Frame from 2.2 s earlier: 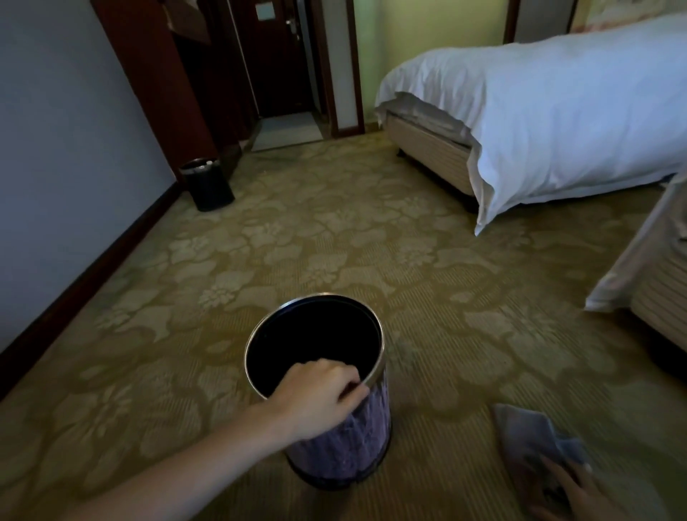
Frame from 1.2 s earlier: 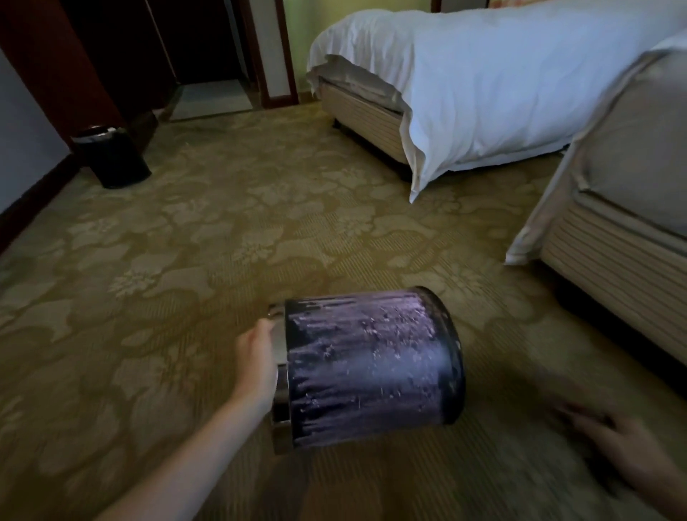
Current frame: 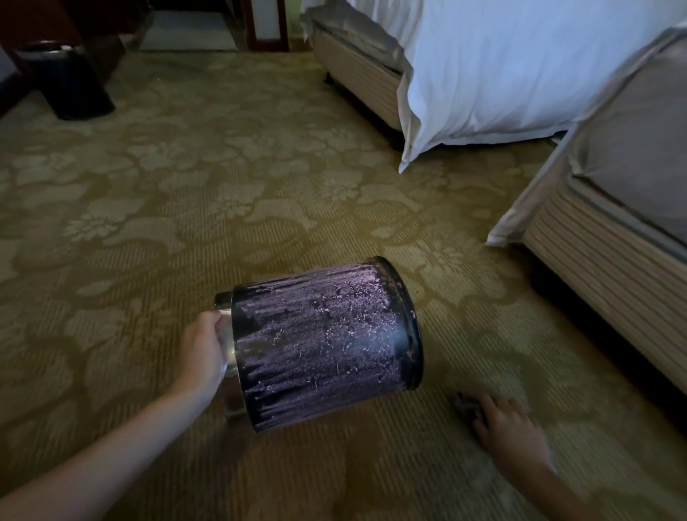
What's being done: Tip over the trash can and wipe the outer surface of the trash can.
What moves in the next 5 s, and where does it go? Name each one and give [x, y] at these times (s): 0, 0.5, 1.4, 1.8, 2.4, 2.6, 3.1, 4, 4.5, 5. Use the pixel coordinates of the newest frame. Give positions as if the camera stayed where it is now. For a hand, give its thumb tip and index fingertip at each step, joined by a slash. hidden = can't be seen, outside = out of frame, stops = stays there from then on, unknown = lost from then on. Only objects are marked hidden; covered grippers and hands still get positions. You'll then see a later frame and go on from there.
black trash can with silver rim: [321, 342] [320, 347] [312, 349] [309, 353] [318, 353] [315, 353] [322, 355] [320, 365] [317, 363] [316, 370]
gray cleaning cloth: [470, 409] [452, 339] [298, 355] [409, 348] [287, 362] [403, 341] [265, 367] [377, 336] [259, 369] [420, 347]
left hand: [216, 315]/[234, 331] [216, 321]/[230, 343] [218, 325]/[237, 347] [219, 334]/[236, 364] [223, 339]/[235, 349] [218, 336]/[234, 364] [225, 356]/[240, 346] [217, 355]/[235, 384] [220, 363]/[234, 387] [221, 349]/[233, 372]
right hand: [472, 431]/[476, 422] [445, 316]/[434, 299] [283, 327]/[286, 317] [393, 315]/[395, 302] [276, 342]/[271, 326] [384, 304]/[389, 298] [258, 332]/[257, 323] [349, 301]/[363, 303] [227, 328]/[245, 333] [383, 311]/[391, 306]

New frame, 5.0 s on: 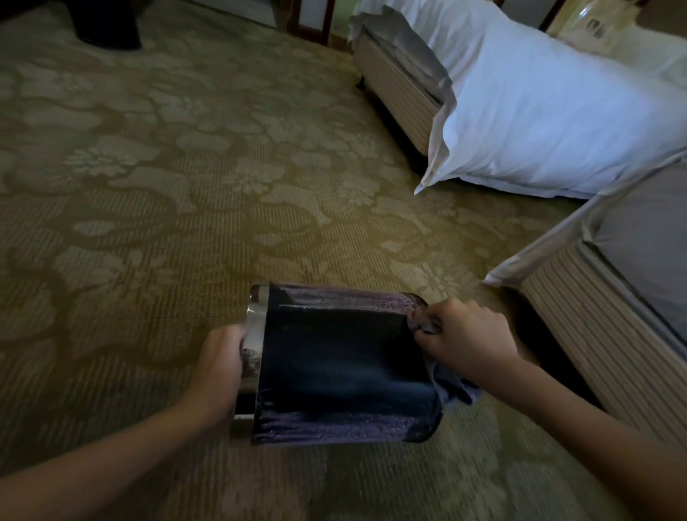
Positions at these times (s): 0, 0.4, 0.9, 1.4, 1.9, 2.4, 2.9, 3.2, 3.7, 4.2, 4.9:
black trash can with silver rim: [340, 365] [344, 366] [347, 369] [349, 372] [349, 378] [352, 383] [346, 391] [348, 395] [350, 398] [351, 405] [350, 408]
gray cleaning cloth: [442, 365] [292, 365] [463, 365] [258, 365] [439, 374] [305, 365] [460, 399] [415, 402] [399, 386] [381, 391] [481, 400]
left hand: [248, 324]/[259, 350] [248, 317]/[257, 349] [245, 325]/[257, 356] [245, 338]/[255, 358] [249, 348]/[258, 379] [245, 366]/[250, 389] [245, 327]/[263, 362] [246, 324]/[264, 355] [250, 328]/[267, 358] [251, 334]/[262, 375] [245, 338]/[260, 368]
right hand: [413, 323]/[419, 320] [276, 310]/[288, 315] [419, 319]/[432, 324] [235, 307]/[256, 309] [408, 324]/[420, 332] [276, 310]/[297, 311] [431, 355]/[435, 353] [389, 347]/[394, 349] [386, 334]/[397, 338] [354, 327]/[373, 337] [446, 341]/[463, 360]

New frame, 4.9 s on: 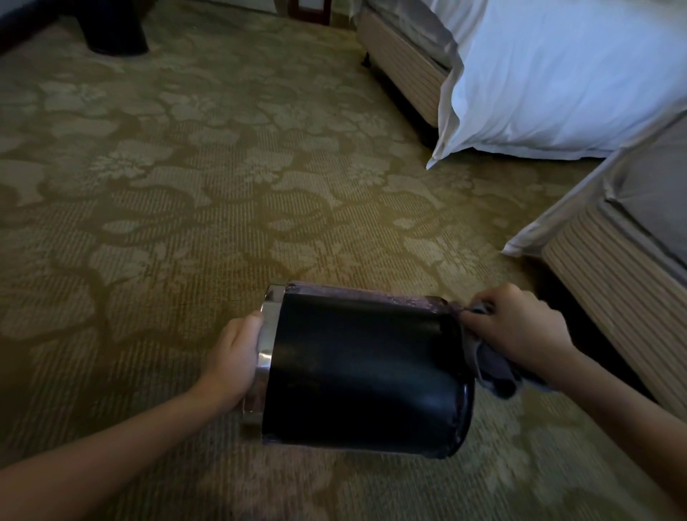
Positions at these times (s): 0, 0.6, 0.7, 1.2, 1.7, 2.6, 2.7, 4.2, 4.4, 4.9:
black trash can with silver rim: [361, 372] [361, 369] [361, 375] [362, 380] [361, 383] [358, 389] [357, 389] [371, 324] [373, 325] [374, 329]
gray cleaning cloth: [489, 360] [439, 345] [385, 343] [385, 354] [376, 348] [469, 386] [476, 386] [457, 327] [436, 332] [402, 332]
left hand: [258, 312]/[274, 338] [262, 312]/[277, 340] [260, 324]/[277, 349] [263, 325]/[267, 363] [262, 333]/[267, 367] [254, 304]/[271, 332] [257, 306]/[275, 333] [294, 331]/[300, 367] [289, 341]/[296, 374] [295, 342]/[309, 371]
right hand: [452, 305]/[471, 323] [396, 293]/[415, 303] [347, 291]/[368, 294] [363, 299]/[382, 301] [344, 296]/[366, 306] [444, 338]/[442, 337] [458, 334]/[450, 336] [445, 292]/[452, 290] [412, 299]/[417, 296] [388, 301]/[386, 292]

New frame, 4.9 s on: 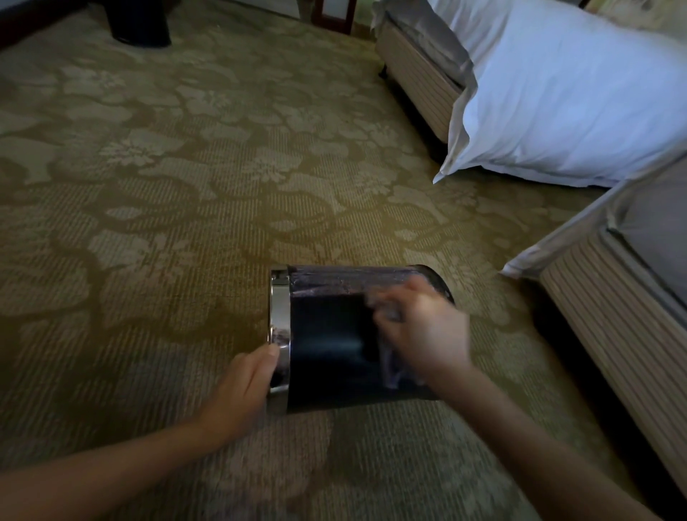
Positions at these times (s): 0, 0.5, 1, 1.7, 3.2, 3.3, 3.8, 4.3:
black trash can with silver rim: [363, 338] [364, 341] [364, 346] [366, 349] [369, 358] [369, 358] [368, 364] [368, 367]
gray cleaning cloth: [391, 344] [341, 362] [447, 357] [412, 351] [323, 366] [366, 362] [444, 358] [378, 360]
left hand: [282, 345]/[294, 375] [279, 354]/[302, 388] [281, 365]/[285, 392] [273, 374]/[277, 401] [275, 394]/[282, 428] [273, 398]/[290, 423] [271, 337]/[285, 370] [283, 349]/[294, 380]
right hand: [380, 311]/[379, 302] [318, 318]/[320, 313] [443, 314]/[451, 321] [410, 311]/[415, 312] [296, 308]/[308, 304] [359, 307]/[372, 310] [421, 308]/[437, 321] [373, 311]/[384, 313]

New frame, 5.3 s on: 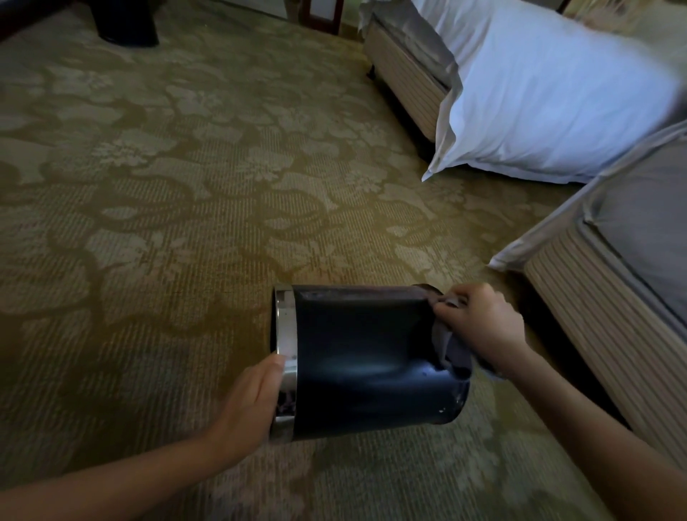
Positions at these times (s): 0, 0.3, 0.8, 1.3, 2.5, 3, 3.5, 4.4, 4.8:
black trash can with silver rim: [369, 361] [368, 364] [371, 369] [374, 373] [375, 379] [376, 386] [377, 393] [361, 341] [361, 338]
gray cleaning cloth: [451, 342] [382, 348] [447, 346] [309, 362] [452, 355] [322, 366] [464, 368] [437, 362] [299, 363]
left hand: [278, 355]/[303, 382] [279, 363]/[298, 390] [285, 379]/[288, 398] [279, 382]/[300, 415] [273, 405]/[284, 414] unknown
right hand: [426, 302]/[438, 312] [354, 303]/[365, 309] [417, 304]/[433, 318] [282, 310]/[300, 311] [435, 309]/[450, 326] [315, 313]/[337, 317] [438, 322]/[454, 341] [434, 318]/[435, 323] [289, 324]/[293, 315]

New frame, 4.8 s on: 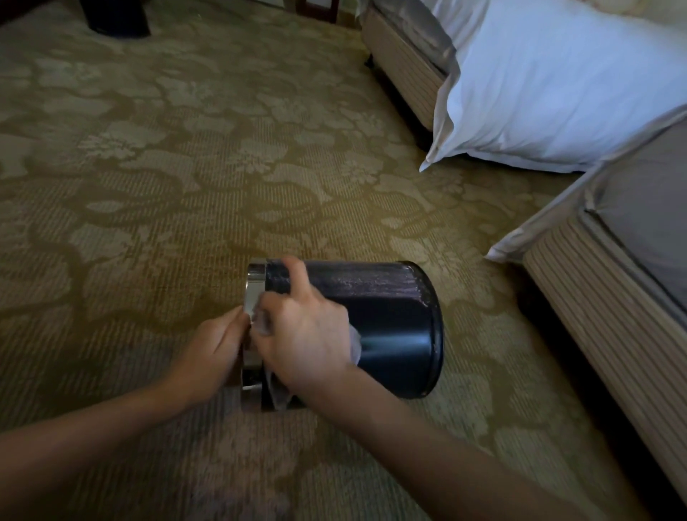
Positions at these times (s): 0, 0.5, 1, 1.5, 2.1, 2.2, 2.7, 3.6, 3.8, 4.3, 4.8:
black trash can with silver rim: [343, 333] [341, 331] [342, 335] [345, 334] [345, 340] [348, 340] [347, 343] [348, 347] stops
gray cleaning cloth: [277, 360] [407, 341] [385, 337] [288, 343] [396, 338] [347, 340] [436, 336] [418, 336] [338, 343] [429, 336] [295, 358]
left hand: [252, 308]/[272, 327] [251, 312]/[256, 344] [253, 317]/[261, 340] [246, 315]/[250, 340] [255, 335]/[246, 376] [258, 331]/[248, 374] [259, 337]/[252, 380] [258, 345]/[253, 386] [258, 348]/[257, 380] [257, 348]/[250, 382] [257, 348]/[241, 386]
right hand: [266, 318]/[271, 309] [392, 295]/[398, 296] [385, 291]/[393, 292] [269, 291]/[277, 288] [379, 284]/[390, 293] [316, 288]/[324, 293] [416, 291]/[430, 304] [404, 289]/[421, 301] [310, 292]/[319, 295] [415, 291]/[428, 305] [279, 304]/[286, 300]

